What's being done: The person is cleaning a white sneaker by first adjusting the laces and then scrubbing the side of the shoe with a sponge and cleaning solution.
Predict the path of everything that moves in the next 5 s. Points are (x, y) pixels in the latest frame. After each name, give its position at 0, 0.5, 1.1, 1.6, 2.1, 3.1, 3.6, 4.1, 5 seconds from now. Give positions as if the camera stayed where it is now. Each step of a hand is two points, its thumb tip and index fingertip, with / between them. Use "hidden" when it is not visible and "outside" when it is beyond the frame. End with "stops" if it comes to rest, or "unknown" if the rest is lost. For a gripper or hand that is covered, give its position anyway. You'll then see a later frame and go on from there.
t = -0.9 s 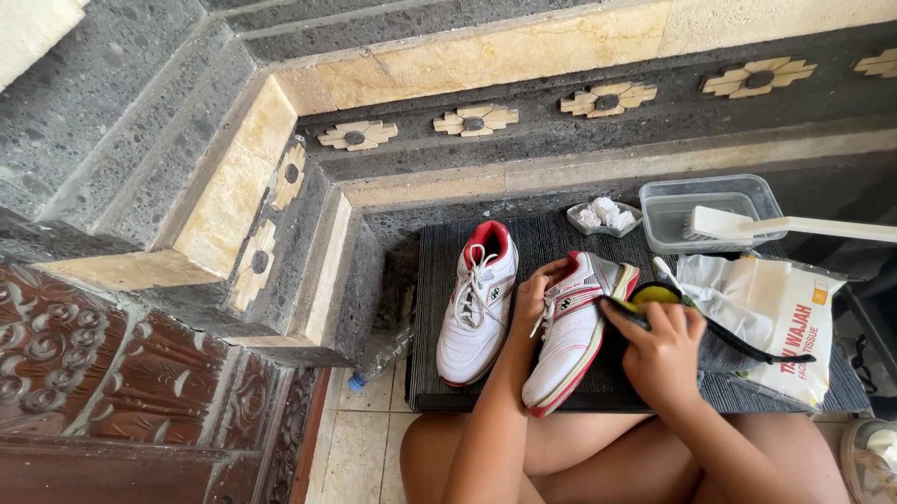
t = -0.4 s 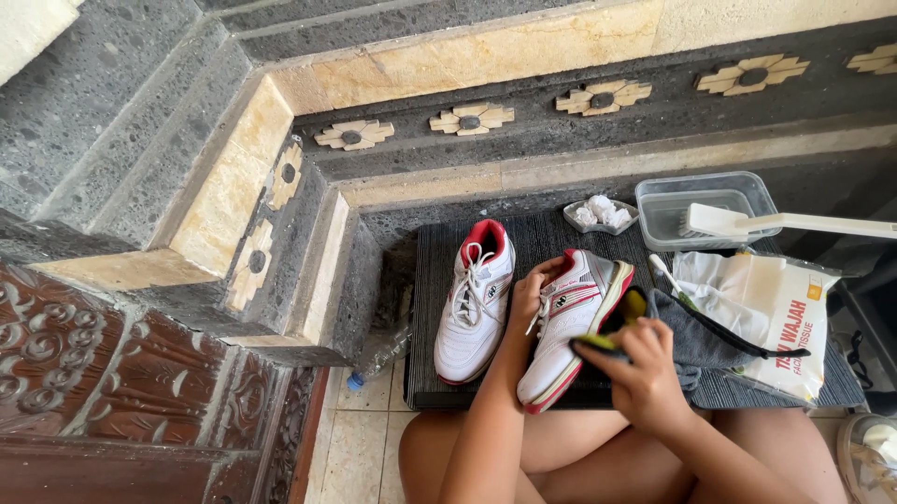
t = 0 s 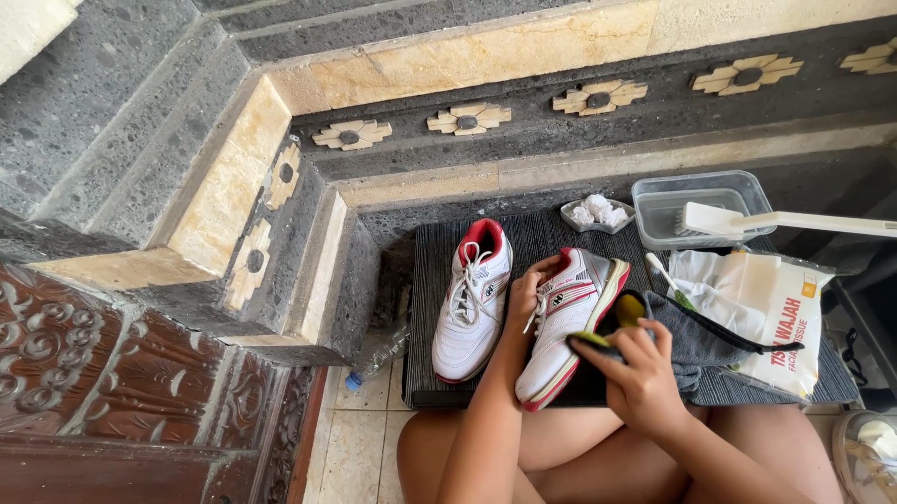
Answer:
white sneaker with red trim: (568, 321) (567, 318) (564, 324) (653, 298) (593, 313) (596, 314) (597, 314) (587, 309) (588, 310)
gray and yellow cleaning cloth: (673, 332) (669, 336) (688, 331) (741, 331) (685, 334) (687, 321) (691, 321) (683, 319) (685, 315)
left hand: (543, 272)/(559, 258) (539, 269)/(556, 256) (536, 274)/(552, 262) (610, 264)/(612, 277) (585, 320)/(576, 331) (581, 332)/(543, 359) (598, 356)/(542, 356) (593, 346)/(539, 351) (613, 377)/(550, 342)
right hand: (615, 366)/(575, 348) (606, 370)/(566, 362) (614, 325)/(606, 284) (615, 334)/(699, 278) (602, 369)/(609, 358) (633, 338)/(594, 325) (646, 325)/(614, 289) (622, 331)/(580, 317) (630, 329)/(593, 313)

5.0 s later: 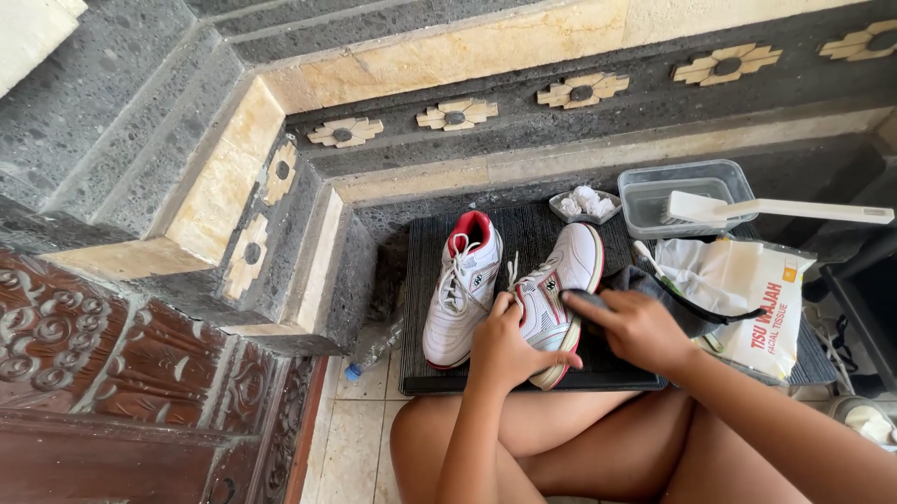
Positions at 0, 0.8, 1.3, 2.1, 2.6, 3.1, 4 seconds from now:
right hand: (605, 316)/(568, 300) (602, 312)/(573, 296) (609, 298)/(585, 269) (619, 288)/(591, 257) (605, 286)/(573, 260) (616, 306)/(578, 284) (640, 302)/(599, 260)

